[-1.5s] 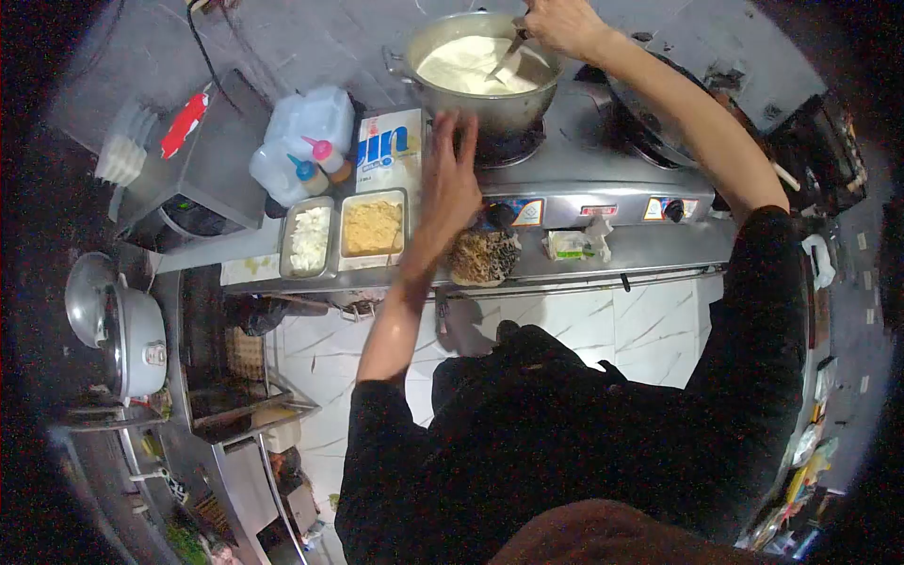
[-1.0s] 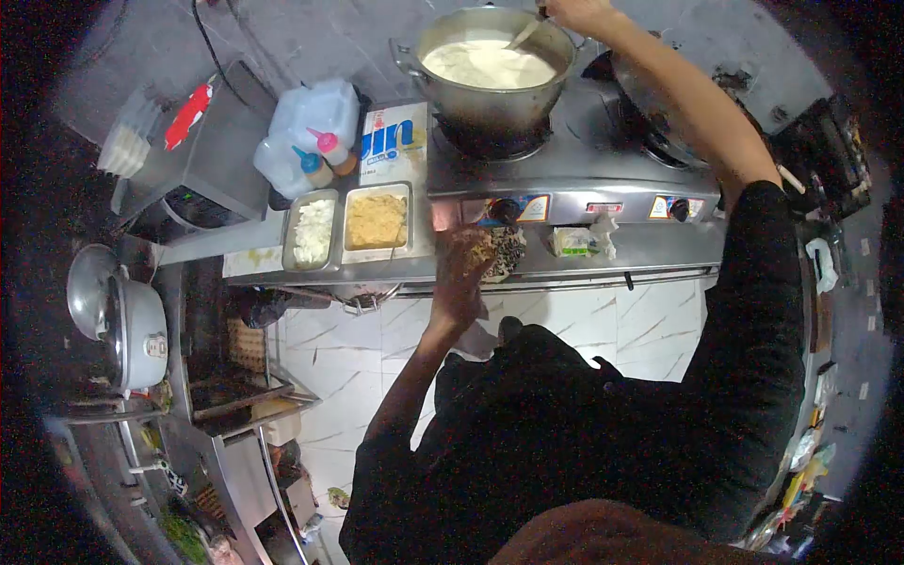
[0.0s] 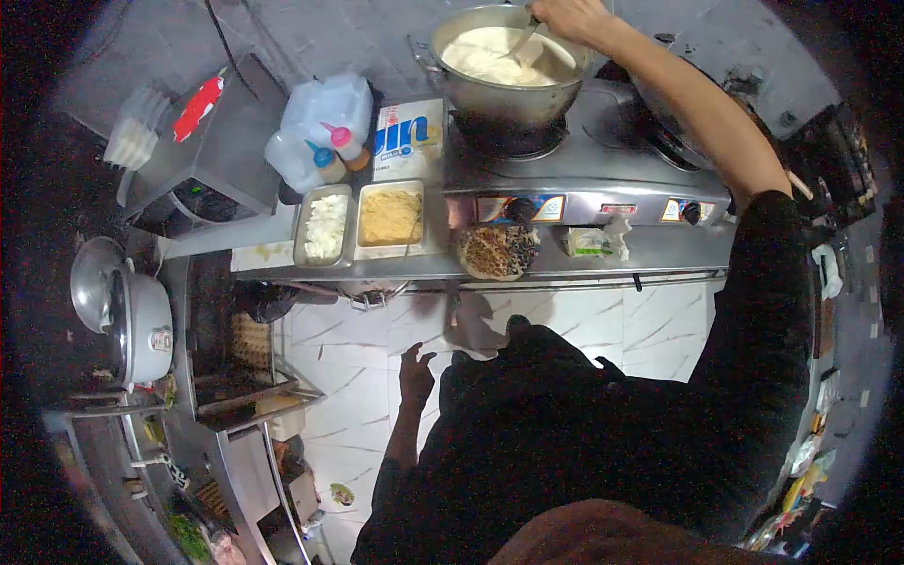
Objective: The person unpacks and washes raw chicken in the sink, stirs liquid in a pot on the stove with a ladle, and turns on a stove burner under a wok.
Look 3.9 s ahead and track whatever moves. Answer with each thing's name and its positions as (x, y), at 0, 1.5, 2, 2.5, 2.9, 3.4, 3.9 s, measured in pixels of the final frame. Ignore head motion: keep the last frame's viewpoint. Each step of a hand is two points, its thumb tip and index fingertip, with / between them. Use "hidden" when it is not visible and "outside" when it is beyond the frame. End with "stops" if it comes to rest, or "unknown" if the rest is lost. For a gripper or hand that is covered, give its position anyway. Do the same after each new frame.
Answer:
metal ladle with black handle: (524, 37) (534, 54) (523, 28) (574, 62) (516, 54) (539, 32) (547, 64)
left hand: (424, 367)/(433, 356) (430, 368)/(438, 356) (428, 375)/(436, 362) (420, 377)/(429, 368) (418, 381)/(426, 371) stops
right hand: (543, 15)/(549, 12) (562, 31)/(564, 27) (536, 16)/(542, 13) (599, 44)/(605, 39) (546, 30)/(554, 26) (547, 12)/(551, 6) (568, 40)/(578, 35)

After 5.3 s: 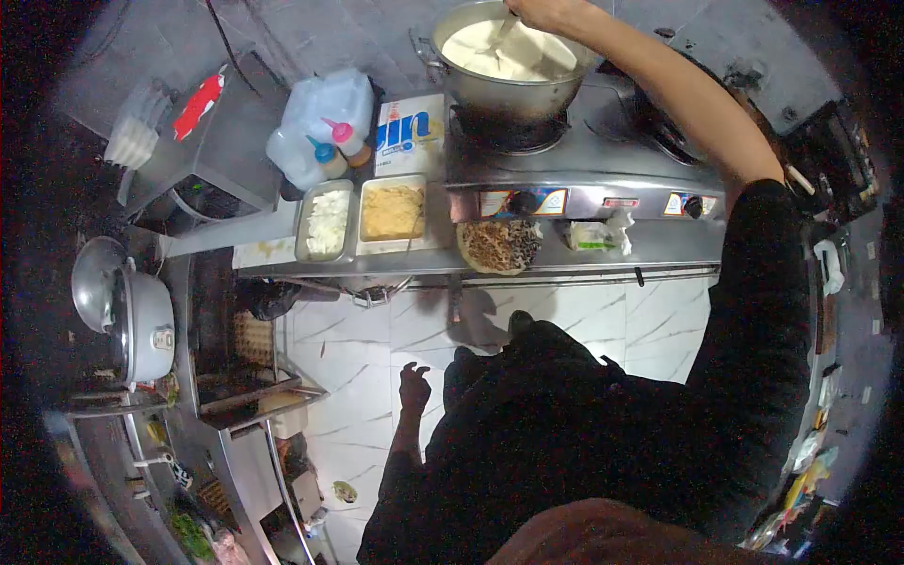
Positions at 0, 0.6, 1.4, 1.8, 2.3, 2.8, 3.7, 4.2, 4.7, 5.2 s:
metal ladle with black handle: (504, 30) (566, 51) (559, 35) (527, 46) (570, 42) (560, 66) (566, 18) (563, 60) (564, 40) (540, 3)
right hand: (518, 6)/(526, 3) (590, 31)/(598, 24) (569, 7)/outside (556, 22)/(570, 10) (608, 34)/(614, 26) (592, 60)/(613, 57) (634, 28)/(652, 26) (594, 51)/(606, 42) (632, 37)/(647, 42) outside

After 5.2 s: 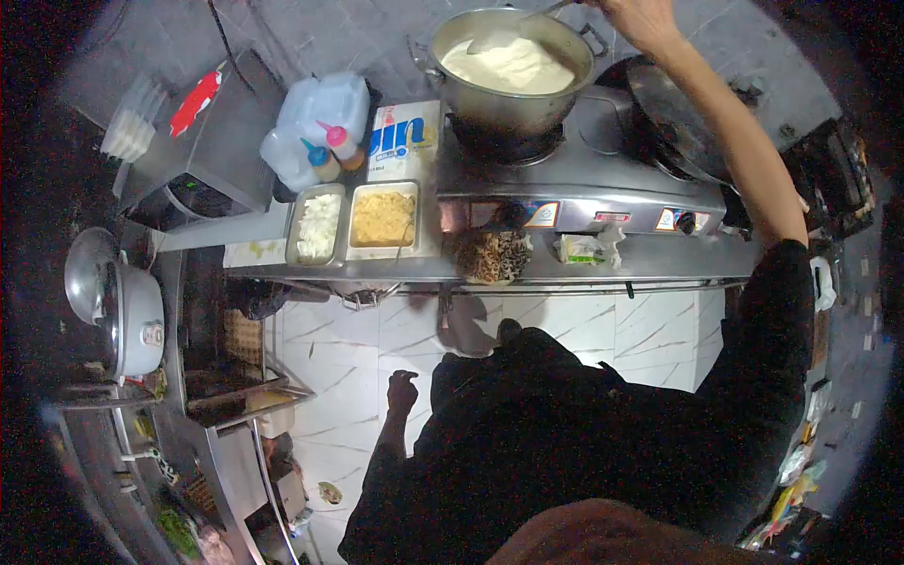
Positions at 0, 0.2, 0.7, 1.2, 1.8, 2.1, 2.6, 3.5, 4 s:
metal ladle with black handle: (540, 14) (511, 17) (534, 48) (558, 77) (526, 61) (516, 40) (567, 67) (507, 60) (569, 59)
left hand: (408, 384)/(416, 375) (409, 389)/(416, 381) (407, 392)/(414, 384) (401, 392)/(408, 384) (411, 418)/(416, 409) (447, 426)/(451, 416) (458, 429)/(462, 417) (474, 355)/(467, 341) (514, 234)/(498, 232)
right hand: outside (551, 2)/outside (554, 44)/(548, 31) (592, 60)/(587, 50) (553, 34)/(549, 26) (537, 29)/(544, 16) (586, 49)/(588, 38) (527, 31)/(528, 18) (589, 40)/(585, 14)

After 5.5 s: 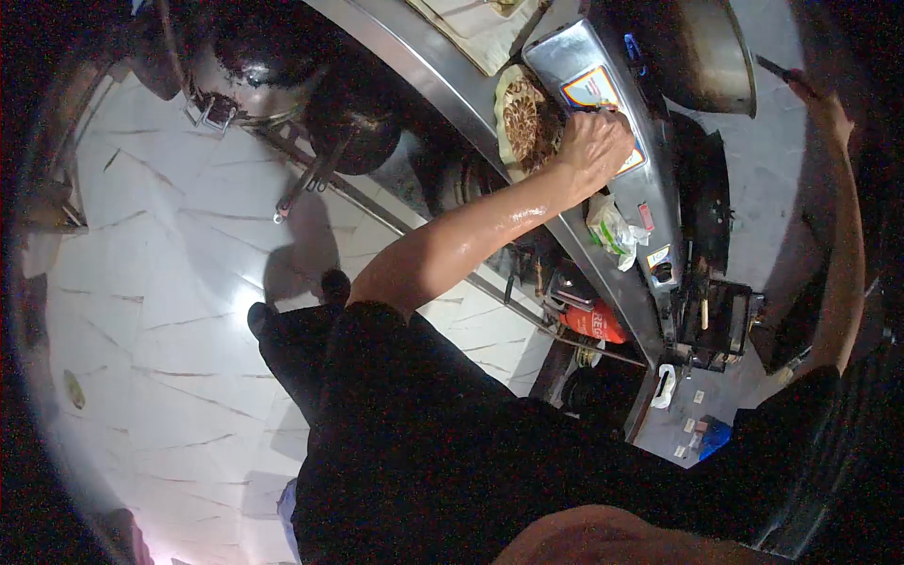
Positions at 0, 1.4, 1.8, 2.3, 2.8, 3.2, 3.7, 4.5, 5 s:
metal ladle with black handle: (764, 64) (754, 50) (755, 74) (766, 99) (751, 42) (760, 66) (768, 96) (767, 75) (801, 114)
left hand: (617, 136)/(608, 131) (628, 164)/(606, 155) (631, 151)/(615, 155) (616, 149)/(614, 157) (617, 149)/(615, 156) (617, 149)/(613, 154) (548, 251)/(541, 247) (234, 414)/(222, 419) (203, 388)/(208, 398)
right hand: (789, 78)/(797, 67) (790, 62)/(790, 54) (785, 89)/(791, 79) (801, 121)/(807, 110) (776, 56)/(783, 44) (784, 82)/(795, 75) (810, 116)/(814, 106) (790, 91)/(788, 89) (819, 131)/(816, 124)

